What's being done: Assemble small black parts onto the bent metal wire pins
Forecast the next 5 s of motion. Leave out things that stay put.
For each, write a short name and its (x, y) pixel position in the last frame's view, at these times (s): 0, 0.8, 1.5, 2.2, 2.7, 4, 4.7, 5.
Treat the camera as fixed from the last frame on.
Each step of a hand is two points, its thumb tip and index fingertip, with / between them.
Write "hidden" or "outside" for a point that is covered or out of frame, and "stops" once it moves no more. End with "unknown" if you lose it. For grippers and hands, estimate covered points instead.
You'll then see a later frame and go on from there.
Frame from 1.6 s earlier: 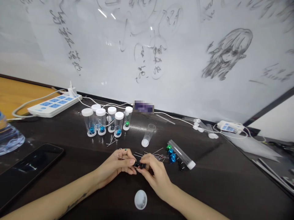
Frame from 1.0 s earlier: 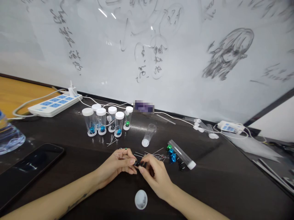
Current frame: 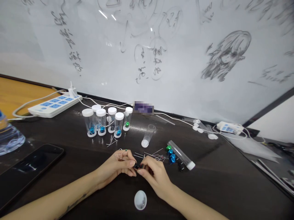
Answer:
right hand: (139, 169)/(141, 171) (139, 168)/(140, 169) (141, 167)/(140, 165) (140, 169)/(141, 169) (141, 168)/(140, 166) (140, 168)/(140, 166) (139, 170)/(140, 168) (139, 170)/(141, 164)

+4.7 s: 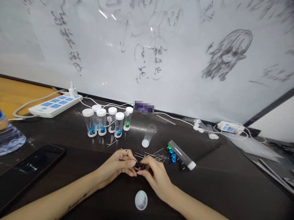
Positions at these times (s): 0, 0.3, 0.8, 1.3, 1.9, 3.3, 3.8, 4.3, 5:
right hand: (139, 170)/(141, 168) (140, 170)/(142, 164) (141, 166)/(144, 172) (140, 168)/(142, 172) (141, 167)/(142, 168) (141, 171)/(141, 167) (141, 169)/(141, 168) (140, 169)/(143, 175) (142, 166)/(141, 167)

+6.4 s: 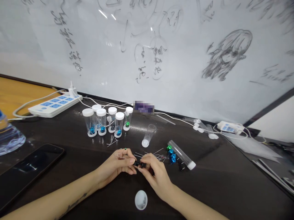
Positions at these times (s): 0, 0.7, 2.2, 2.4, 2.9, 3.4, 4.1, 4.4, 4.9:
right hand: (142, 168)/(140, 164) (142, 166)/(142, 169) (144, 165)/(143, 172) (142, 166)/(142, 171) (141, 168)/(142, 169) (140, 170)/(140, 164) (141, 167)/(141, 165) (142, 166)/(144, 175) (140, 168)/(141, 168)

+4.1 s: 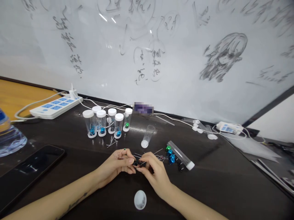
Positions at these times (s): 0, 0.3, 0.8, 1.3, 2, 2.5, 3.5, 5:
right hand: (139, 168)/(140, 165) (140, 166)/(143, 176) (139, 168)/(140, 168) (139, 169)/(141, 168) (139, 167)/(139, 167) stops

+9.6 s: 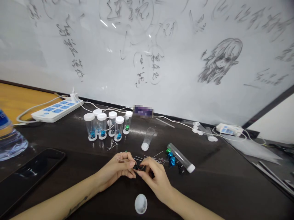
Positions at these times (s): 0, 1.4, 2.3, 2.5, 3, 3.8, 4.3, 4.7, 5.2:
right hand: (139, 172)/(140, 169) (141, 169)/(140, 170) (141, 167)/(141, 169) (141, 169)/(140, 166) (143, 166)/(143, 174) (139, 171)/(141, 171) (140, 171)/(139, 168) (143, 168)/(142, 170) (143, 166)/(143, 174)

